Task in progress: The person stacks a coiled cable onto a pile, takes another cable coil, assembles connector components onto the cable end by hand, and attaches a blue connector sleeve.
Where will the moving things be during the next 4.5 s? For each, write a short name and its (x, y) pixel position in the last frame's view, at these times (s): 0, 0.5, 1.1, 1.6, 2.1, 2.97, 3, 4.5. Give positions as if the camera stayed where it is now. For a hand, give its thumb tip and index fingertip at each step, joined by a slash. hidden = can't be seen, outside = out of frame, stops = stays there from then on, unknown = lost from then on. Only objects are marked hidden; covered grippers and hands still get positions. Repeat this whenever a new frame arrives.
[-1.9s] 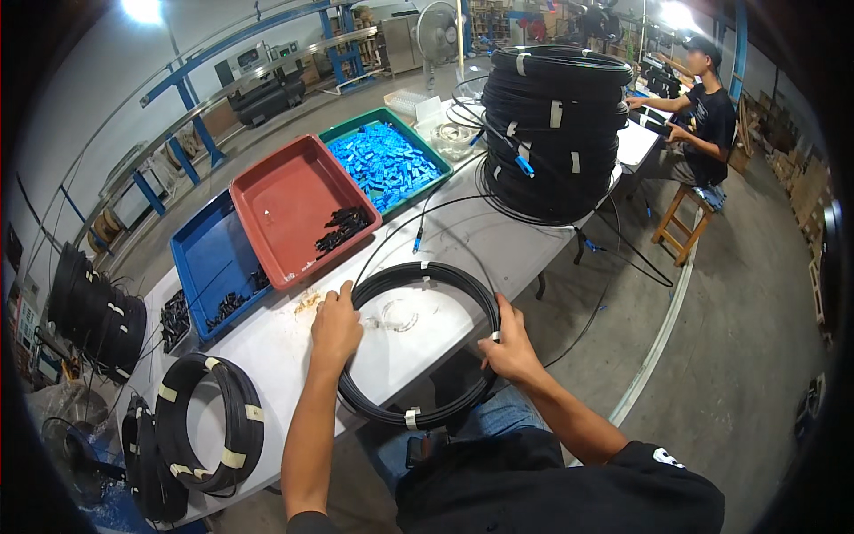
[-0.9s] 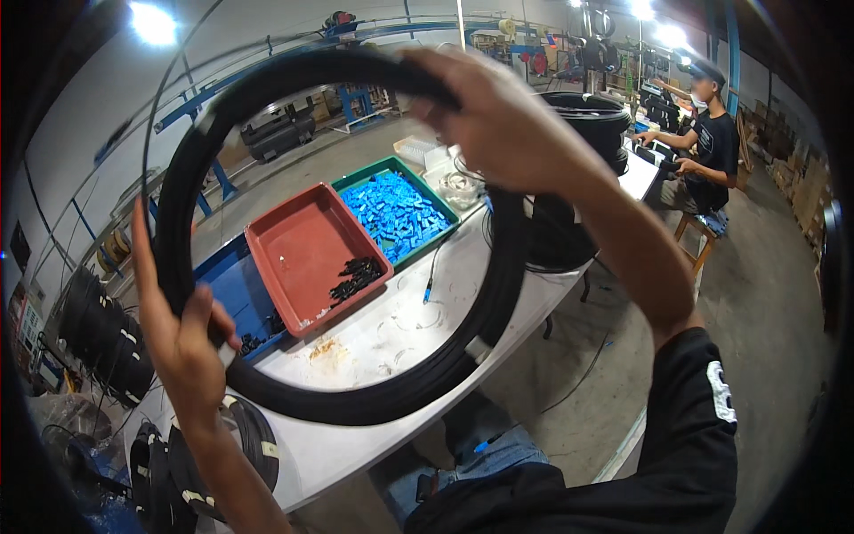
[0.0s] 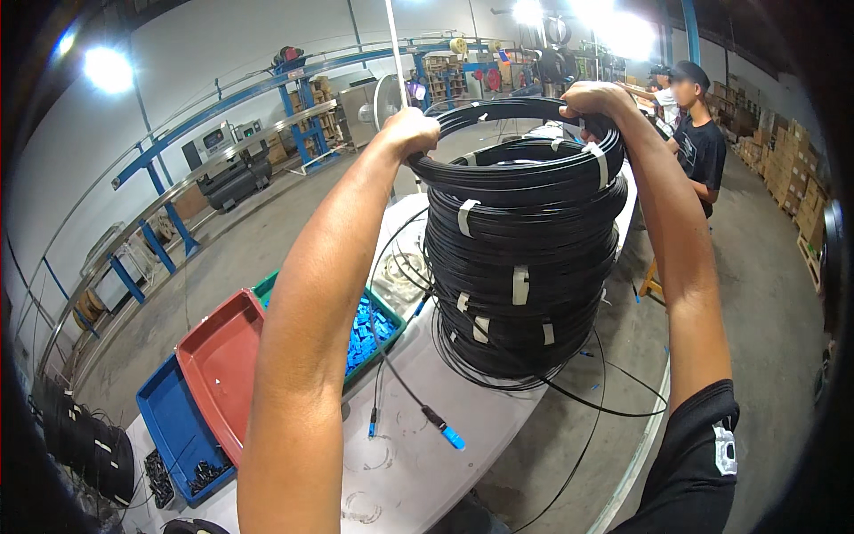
taped black cable coil with bare ends: outside outside outside outside outside hidden hidden (385, 515)
left hand: (429, 136)/(425, 132) (435, 119)/(435, 138) (255, 440)/(266, 443) unknown
right hand: (562, 113)/(576, 122) (570, 110)/(581, 116) (269, 459)/(261, 440) outside outside/(154, 518) outside/(122, 499) outside/(123, 496) (392, 445)/(366, 425)

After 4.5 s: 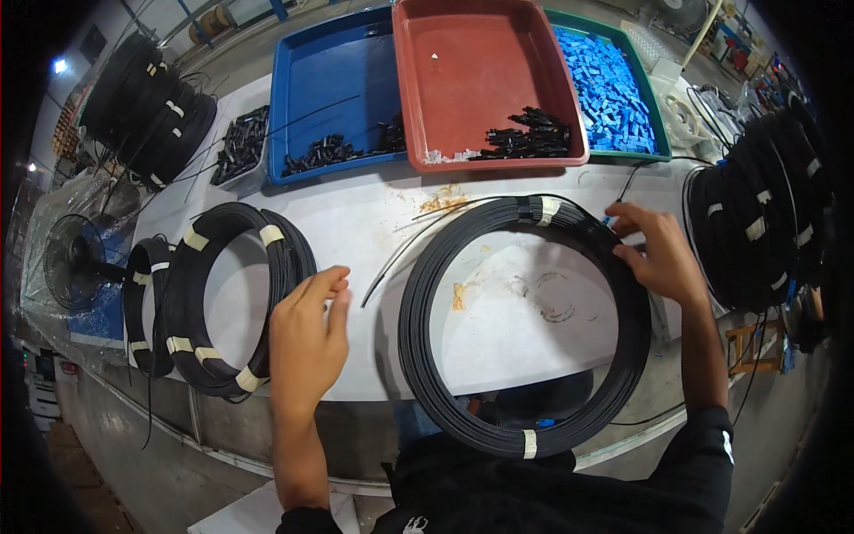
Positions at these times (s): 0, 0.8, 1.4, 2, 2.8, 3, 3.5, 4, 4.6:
left hand: (343, 296)/(344, 276) (379, 218)/(381, 204) (325, 250)/(357, 222) (358, 253)/(354, 246) (385, 242)/(377, 235) (380, 241)/(372, 225) (285, 268)/(273, 236) (383, 247)/(379, 244) (380, 237)/(380, 235)
right hand: (622, 252)/(612, 211) (643, 252)/(635, 233) (416, 223)/(416, 224) (436, 215)/(420, 214) (433, 216)/(418, 218) (435, 216)/(419, 217) (424, 218)/(416, 212) (441, 212)/(436, 206) (433, 223)/(421, 219)

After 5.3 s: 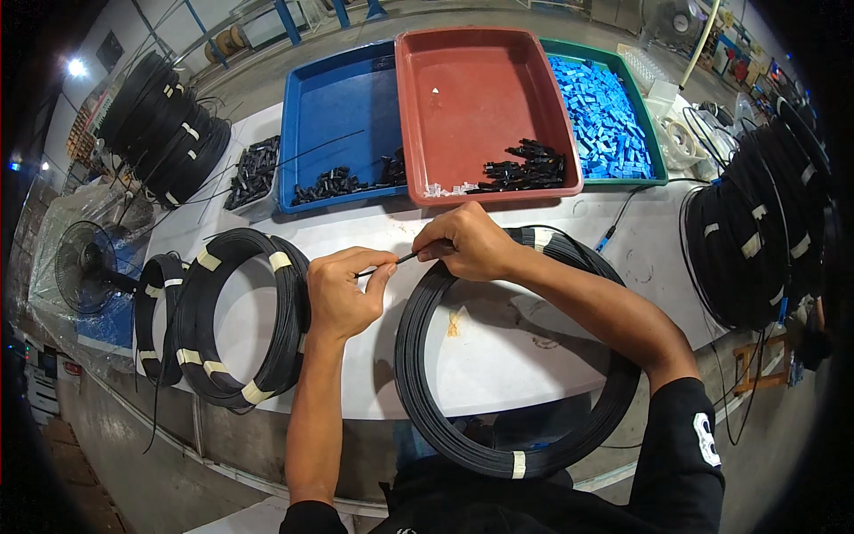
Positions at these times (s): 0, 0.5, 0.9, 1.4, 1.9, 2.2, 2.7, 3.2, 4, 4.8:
taped black cable coil with bare ends: (518, 351) (516, 352) (516, 352) (516, 353) (519, 353) (518, 352) (521, 353) (521, 356) (569, 371) (571, 372)
left hand: (388, 267)/(392, 258) (388, 267)/(390, 260) (394, 273)/(392, 257) (374, 269)/(363, 250) (390, 271)/(386, 242) (409, 261)/(402, 255) (405, 258)/(406, 255) (405, 280)/(403, 262) (515, 231)/(511, 211) (564, 220)/(532, 192)
right hand: (430, 254)/(419, 249) (433, 253)/(419, 253) (423, 276)/(414, 263) (425, 260)/(417, 258) (472, 245)/(458, 238) (474, 236)/(452, 232) (464, 243)/(445, 239) (470, 280)/(443, 243) (614, 291)/(620, 255) (618, 255)/(616, 256)

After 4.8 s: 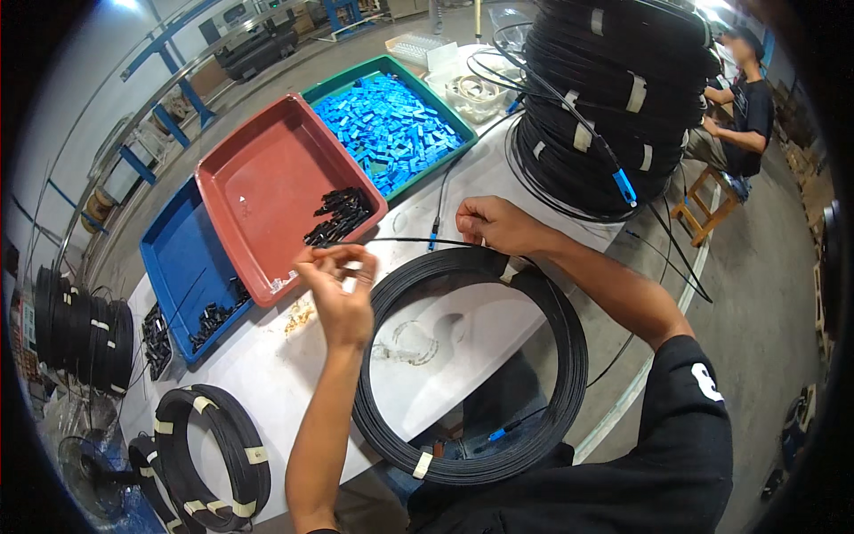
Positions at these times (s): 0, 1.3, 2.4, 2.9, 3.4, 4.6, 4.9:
taped black cable coil with bare ends: (468, 364) (412, 381) (412, 378) (434, 359) (430, 366) (419, 365) (423, 363)
small black connector boot: hidden hidden hidden (205, 304) (315, 280) (338, 294) (347, 294)
left hand: (367, 252)/(330, 246) (405, 281)/(419, 249) (259, 296)/(249, 291) (215, 290)/(209, 286) (326, 286)/(316, 269) (342, 298)/(327, 290) (343, 298)/(327, 284)
right hand: (457, 237)/(459, 237) (455, 249)/(457, 248) (374, 283)/(356, 276) (376, 267)/(358, 264) (367, 274)/(337, 269) (373, 294)/(342, 286) (366, 290)/(349, 281)

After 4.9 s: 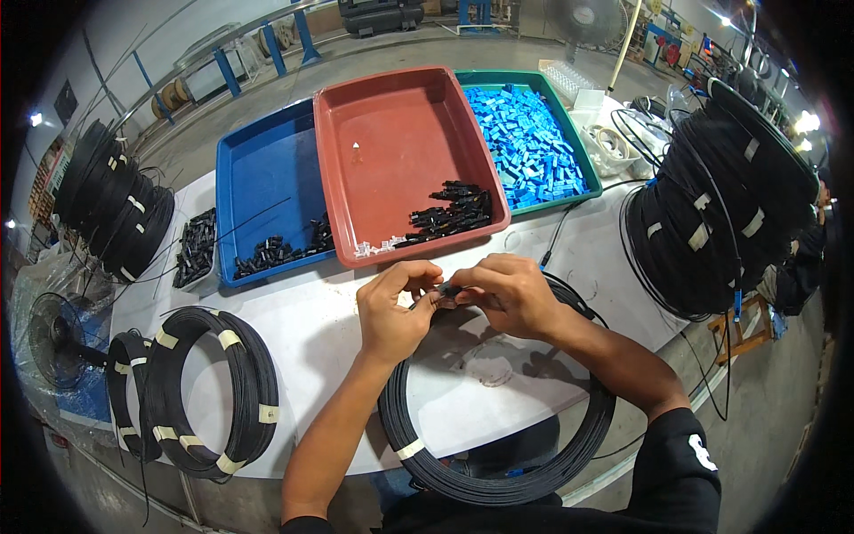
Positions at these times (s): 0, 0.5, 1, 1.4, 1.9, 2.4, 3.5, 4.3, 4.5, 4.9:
black connector body: hidden hidden hidden (428, 211) (424, 220) (423, 247) (443, 271) (446, 272) (446, 277) (408, 290)
left hand: (439, 292)/(433, 272) (435, 283)/(436, 274) (415, 210)/(419, 204) (426, 215)/(425, 206) (435, 231)/(431, 191) (444, 266)/(429, 230) (454, 280)/(441, 253) (453, 283)/(437, 263) (449, 282)/(436, 259) (411, 296)/(402, 282)
right hand: (468, 293)/(459, 279) (460, 287)/(459, 272) (465, 278)/(463, 269) (461, 278)/(459, 268) (472, 247)/(469, 235) (466, 263)/(462, 251) (477, 274)/(462, 252) (477, 278)/(463, 257) (478, 274)/(466, 259) (473, 282)/(470, 277)

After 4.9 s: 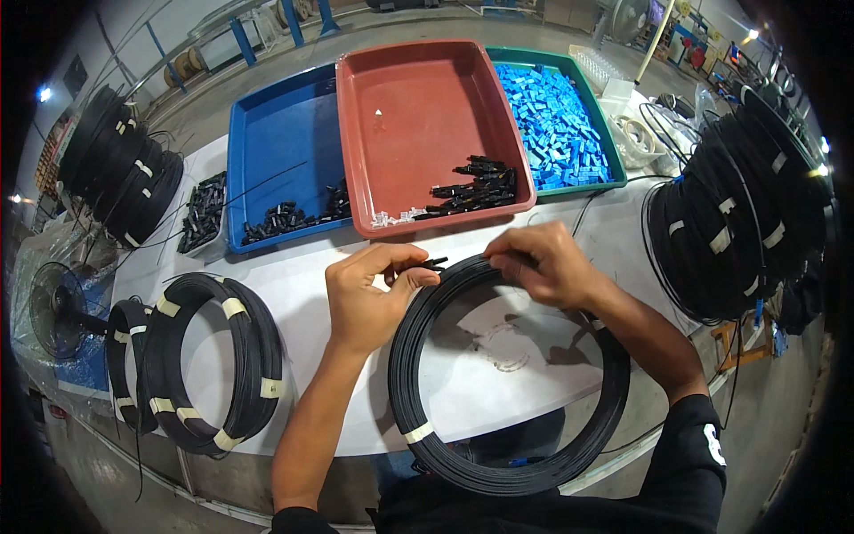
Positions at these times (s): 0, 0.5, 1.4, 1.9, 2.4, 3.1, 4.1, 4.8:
taped black cable coil with bare ends: (508, 374) (510, 357) (507, 347) stops
black connector body: (427, 264) (463, 263) (464, 274) (462, 272) (464, 274) (465, 282) (466, 286) (460, 297)
left hand: (430, 271)/(421, 256) (462, 266)/(463, 250) (466, 278)/(466, 266) (464, 272)/(464, 263) (467, 274)/(466, 264) (472, 287)/(468, 275) (473, 291)/(470, 278) (473, 302)/(471, 284)
right hand: (495, 261)/(492, 256) (499, 271)/(494, 257) (499, 280)/(490, 263) (504, 265)/(500, 265) (501, 270)/(497, 270) (500, 289)/(499, 277) (501, 294)/(496, 278) (499, 304)/(496, 282)

